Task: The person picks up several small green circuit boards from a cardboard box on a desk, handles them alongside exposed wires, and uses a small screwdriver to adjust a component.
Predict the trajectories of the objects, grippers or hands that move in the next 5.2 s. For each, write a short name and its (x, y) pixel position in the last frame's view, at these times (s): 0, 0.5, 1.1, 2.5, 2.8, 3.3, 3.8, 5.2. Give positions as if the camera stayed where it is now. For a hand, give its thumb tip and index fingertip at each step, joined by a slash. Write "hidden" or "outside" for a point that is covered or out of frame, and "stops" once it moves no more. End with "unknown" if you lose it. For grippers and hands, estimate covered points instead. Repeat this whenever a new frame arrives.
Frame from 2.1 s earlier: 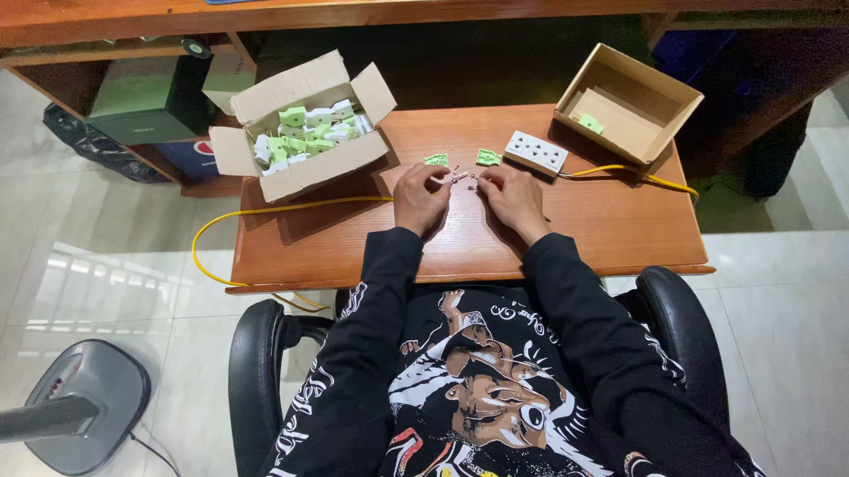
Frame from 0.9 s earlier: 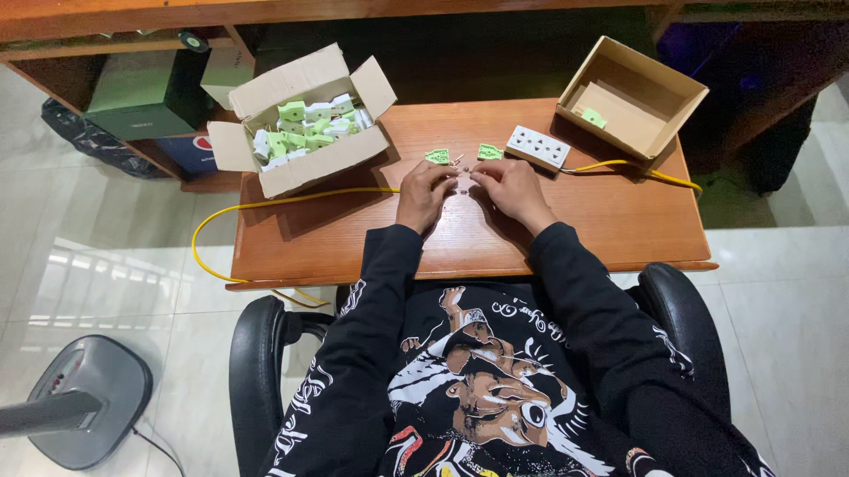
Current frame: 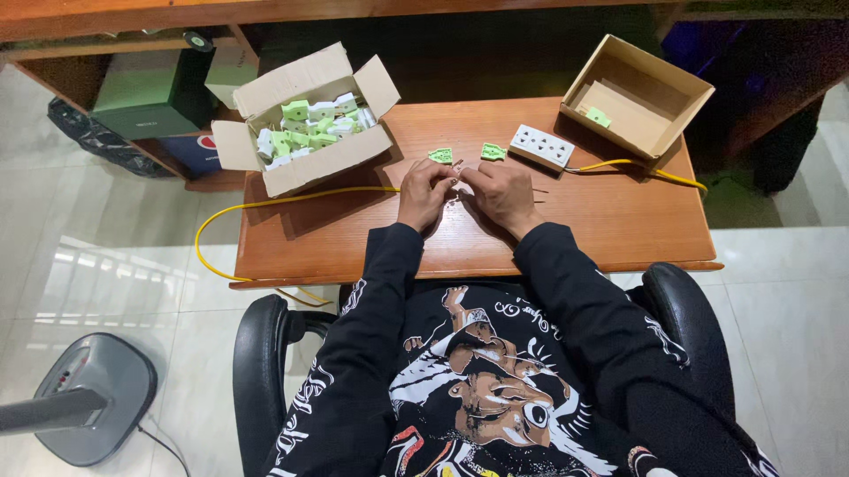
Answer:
small orange-handled screwdriver: (537, 191) (542, 201) (545, 198) (478, 157) (479, 157) (479, 159) (479, 165) (471, 159)
right hand: (464, 172)/(464, 178) (475, 183)/(467, 181) (476, 181)/(470, 180) (468, 155)/(475, 152) (471, 154)/(474, 149) (469, 151)/(490, 149) (470, 165)/(475, 147) (456, 155)/(485, 140)

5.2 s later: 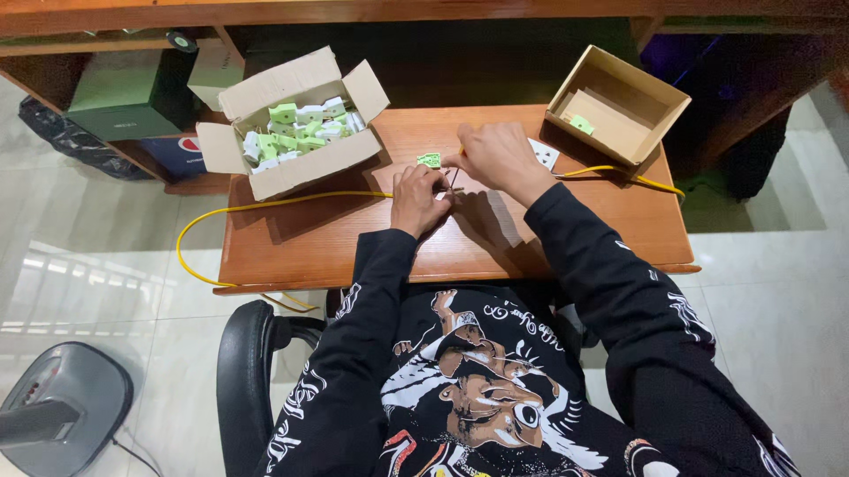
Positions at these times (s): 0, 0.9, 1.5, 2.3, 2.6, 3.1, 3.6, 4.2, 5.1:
small orange-handled screwdriver: (459, 164) (459, 163) (457, 165) (453, 171) (453, 170) (453, 169) (455, 169) (453, 172) (473, 151)
right hand: (444, 160)/(472, 146) (455, 171)/(466, 148) (457, 170)/(456, 154) (451, 169)/(459, 151) (451, 167)/(458, 150) (453, 166)/(456, 152) (454, 164)/(457, 150) (445, 172)/(453, 154) (455, 153)/(477, 147)

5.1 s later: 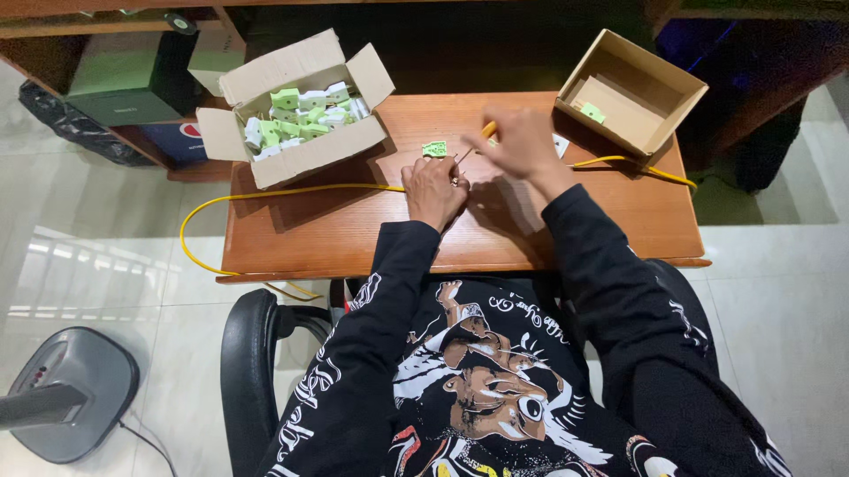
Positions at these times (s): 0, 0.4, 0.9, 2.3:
small orange-handled screwdriver: (480, 138) (477, 157) (458, 147) (468, 148)
green plastic plug half: (434, 148) (434, 148) (437, 148) (445, 173)
left hand: (461, 180)/(452, 179) (466, 183)/(458, 171) (424, 160)/(433, 152) (444, 183)/(449, 164)
right hand: (461, 140)/(485, 133) (483, 163)/(484, 157) (455, 163)/(456, 148) (460, 169)/(457, 172)

